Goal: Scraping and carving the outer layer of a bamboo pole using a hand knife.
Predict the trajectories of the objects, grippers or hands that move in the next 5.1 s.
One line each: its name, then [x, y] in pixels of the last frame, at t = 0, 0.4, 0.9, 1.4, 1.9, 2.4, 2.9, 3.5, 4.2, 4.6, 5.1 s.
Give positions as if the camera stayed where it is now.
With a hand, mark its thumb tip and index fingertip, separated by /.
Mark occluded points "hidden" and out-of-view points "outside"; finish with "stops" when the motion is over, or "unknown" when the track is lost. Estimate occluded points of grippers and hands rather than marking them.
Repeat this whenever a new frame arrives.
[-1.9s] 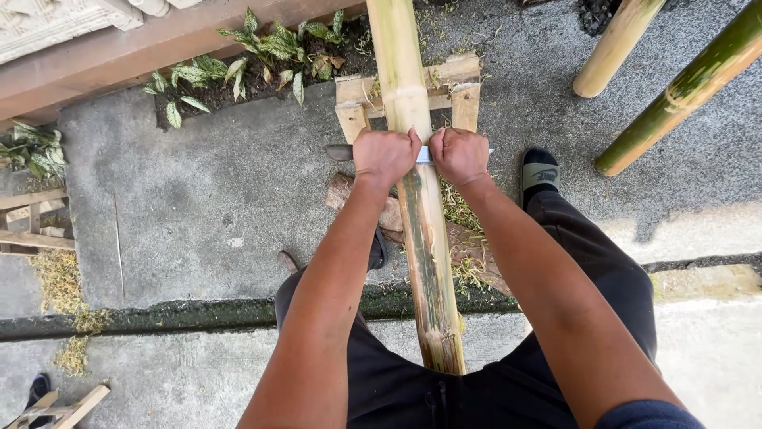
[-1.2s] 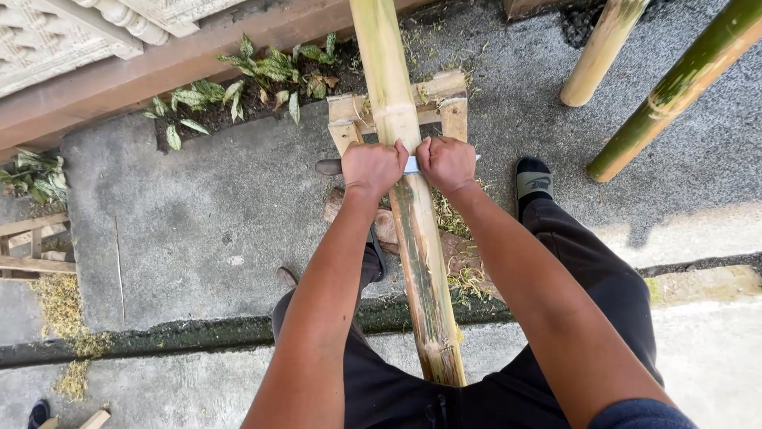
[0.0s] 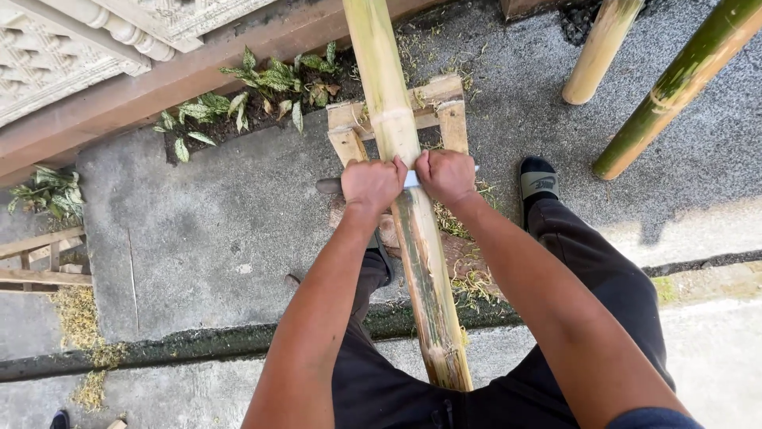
knife with dark handle: [407, 179] [409, 170] [409, 171] [412, 177] [411, 188] [420, 228] [420, 224] [422, 233] [436, 276] [430, 254] [433, 262]
left hand: [397, 159]/[385, 187] [397, 149]/[385, 174] [399, 151]/[386, 177] [404, 157]/[388, 185] [402, 168]/[390, 196] [411, 208]/[398, 227] [409, 203]/[398, 230] [414, 215]/[402, 240] [426, 259]/[416, 276] [420, 235]/[407, 258] [422, 243]/[411, 266]
right hand: [422, 151]/[431, 169] [417, 144]/[430, 158] [421, 145]/[430, 161] [427, 151]/[436, 172] [426, 161]/[435, 179] [435, 202]/[444, 218] [436, 198]/[445, 216] [440, 211]/[448, 227] [450, 251]/[460, 265] [446, 232]/[456, 243] [447, 237]/[457, 249]

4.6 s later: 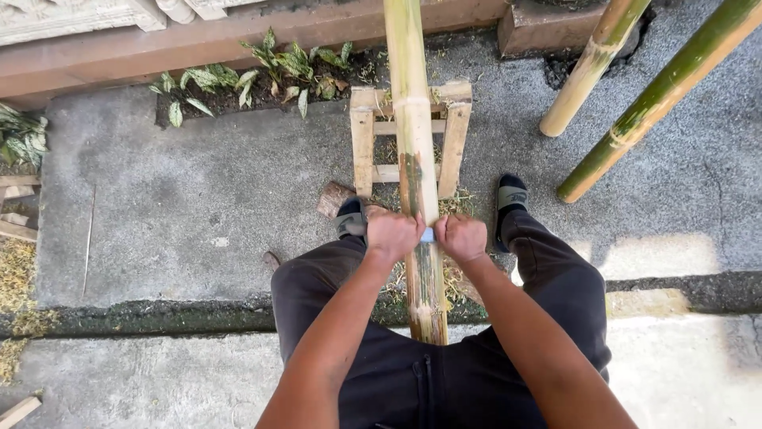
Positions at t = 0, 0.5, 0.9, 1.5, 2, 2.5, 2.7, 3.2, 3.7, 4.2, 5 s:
knife with dark handle: [425, 235] [427, 241] [428, 281] [422, 254] [422, 244] [422, 244] [423, 249] [423, 268] [424, 242] [427, 260] [425, 239]
left hand: [419, 215]/[404, 236] [420, 223]/[406, 244] [422, 263]/[409, 281] [416, 236]/[402, 253] [416, 229]/[404, 247] [417, 228]/[402, 250] [414, 227]/[402, 246] [414, 249]/[403, 268] [417, 224]/[404, 246] [420, 245]/[409, 263] [418, 220]/[406, 239]
right hand: [442, 216]/[448, 229] [443, 220]/[449, 233] [444, 261]/[451, 274] [438, 235]/[445, 248] [438, 228]/[446, 241] [438, 224]/[445, 238] [438, 227]/[444, 240] [439, 249]/[446, 263] [439, 223]/[446, 236] [443, 240]/[451, 253] [440, 219]/[447, 231]

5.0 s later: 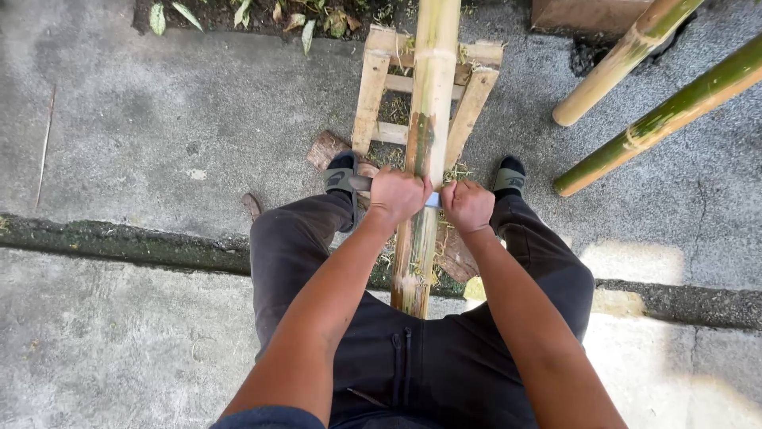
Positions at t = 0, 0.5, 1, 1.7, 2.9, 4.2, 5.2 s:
knife with dark handle: [430, 199] [428, 227] [427, 197] [425, 207] [430, 223] [433, 217] [432, 168]
left hand: [427, 177]/[410, 196] [423, 206]/[404, 226] [422, 175]/[404, 194] [421, 184]/[402, 200] [426, 202]/[410, 220] [430, 198]/[412, 214] [419, 173]/[415, 204]
right hand: [451, 180]/[454, 194] [446, 209]/[451, 223] [448, 178]/[450, 193] [446, 189]/[449, 202] [450, 205]/[454, 220] [452, 200]/[456, 215] [538, 201]/[534, 207]

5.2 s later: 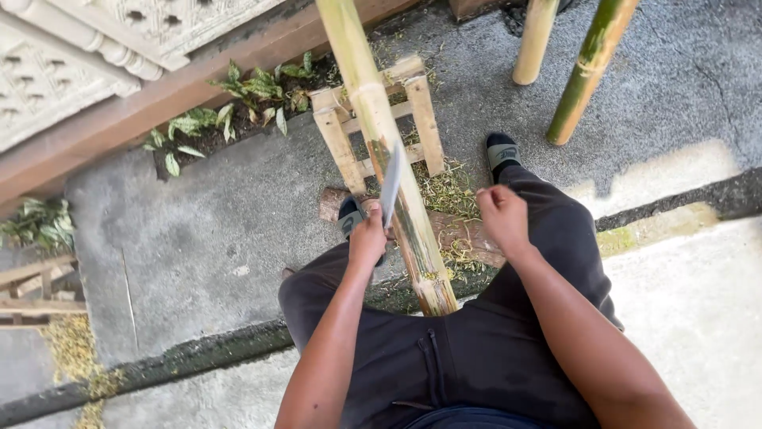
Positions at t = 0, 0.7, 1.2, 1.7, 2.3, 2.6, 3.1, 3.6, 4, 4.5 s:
knife with dark handle: [388, 197] [489, 203] [469, 207] [466, 212] [457, 222] [462, 228] [469, 224] [464, 202] [432, 202] [417, 208]
partly scraped bamboo pole: [388, 158] [394, 155] [395, 156] [390, 159] [389, 160] [386, 164] [387, 166] [379, 174] [377, 175] [387, 168]
left hand: [377, 205]/[389, 232] [459, 264]/[446, 234] [393, 250]/[395, 237] [422, 260]/[428, 254] [441, 257]/[388, 233] [438, 263]/[386, 239] [438, 262]/[389, 240] [433, 271]/[384, 247] [432, 273]/[375, 250] [438, 262]/[385, 240]
right hand: [482, 187]/[485, 192] [467, 219]/[473, 224] [459, 222]/[460, 227] [456, 228]/[458, 231] [450, 239]/[456, 242] [456, 247]/[461, 249] [466, 235]/[471, 242] [473, 225]/[486, 231] [439, 220]/[449, 240] [425, 220]/[452, 228]

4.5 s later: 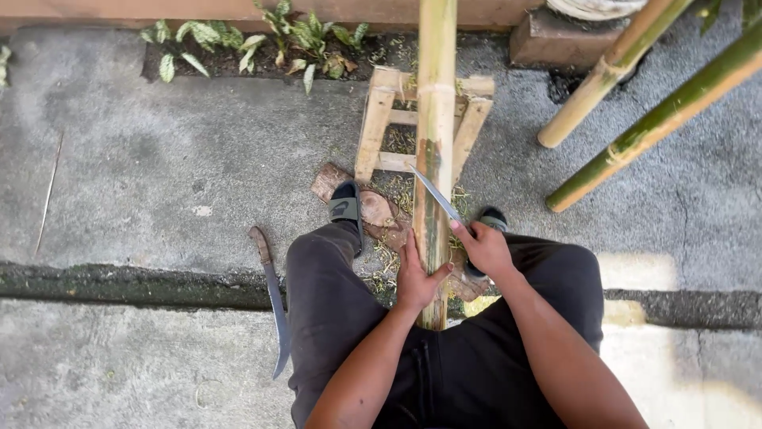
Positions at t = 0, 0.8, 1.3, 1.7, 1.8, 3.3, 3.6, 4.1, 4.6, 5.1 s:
knife with dark handle: [448, 210] [477, 185] [472, 194] [461, 207] [446, 197] [426, 137] [426, 140] [425, 153] [425, 170] [427, 191]
left hand: [454, 268]/[408, 230] [453, 253]/[413, 217] [451, 251]/[413, 221] [458, 223]/[451, 222] [434, 214]/[433, 221] [421, 117]/[410, 140] [424, 121]/[410, 148] [422, 133]/[411, 157] [422, 148]/[410, 171] [422, 167]/[413, 187]
right hand: [453, 224]/[473, 241] [472, 201]/[484, 227] [468, 218]/[476, 226] [437, 257]/[449, 236] [435, 269]/[442, 249] [438, 115]/[443, 131] [439, 118]/[444, 136] [438, 131]/[445, 148] [439, 149]/[445, 165] [442, 167]/[447, 183]

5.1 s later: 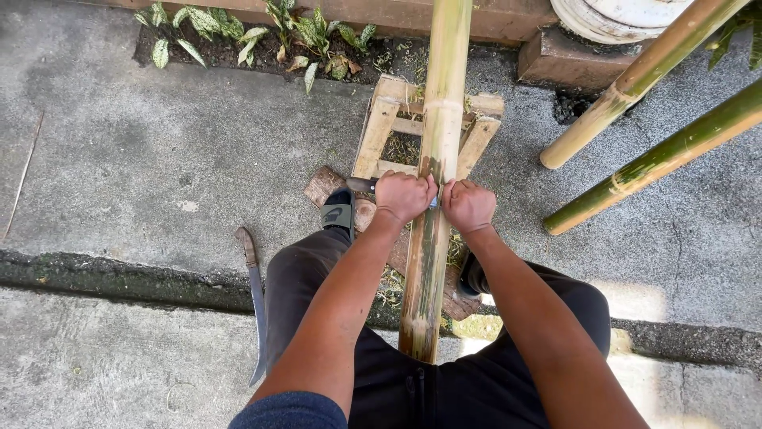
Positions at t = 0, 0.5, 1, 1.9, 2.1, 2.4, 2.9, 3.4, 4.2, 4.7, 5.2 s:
knife with dark handle: [432, 201] [431, 228] [426, 270] [439, 201] [441, 162] [443, 148] [443, 167] [439, 206] [426, 303] [437, 214] [443, 156]
left hand: [429, 176]/[418, 195] [429, 205]/[415, 223] [426, 248]/[412, 264] [437, 177]/[421, 197] [441, 138]/[424, 160] [443, 126]/[427, 146] [443, 144]/[427, 163] [435, 184]/[421, 202] [424, 280]/[410, 290] [436, 193]/[415, 215] [442, 131]/[427, 150]
right hand: [450, 179]/[454, 195] [450, 207]/[454, 222] [446, 251]/[449, 265] [455, 178]/[460, 195] [459, 138]/[464, 157] [461, 125]/[463, 142] [461, 145]/[463, 162] [456, 186]/[458, 203] [440, 279]/[445, 292] [455, 190]/[456, 209] [462, 130]/[463, 148]

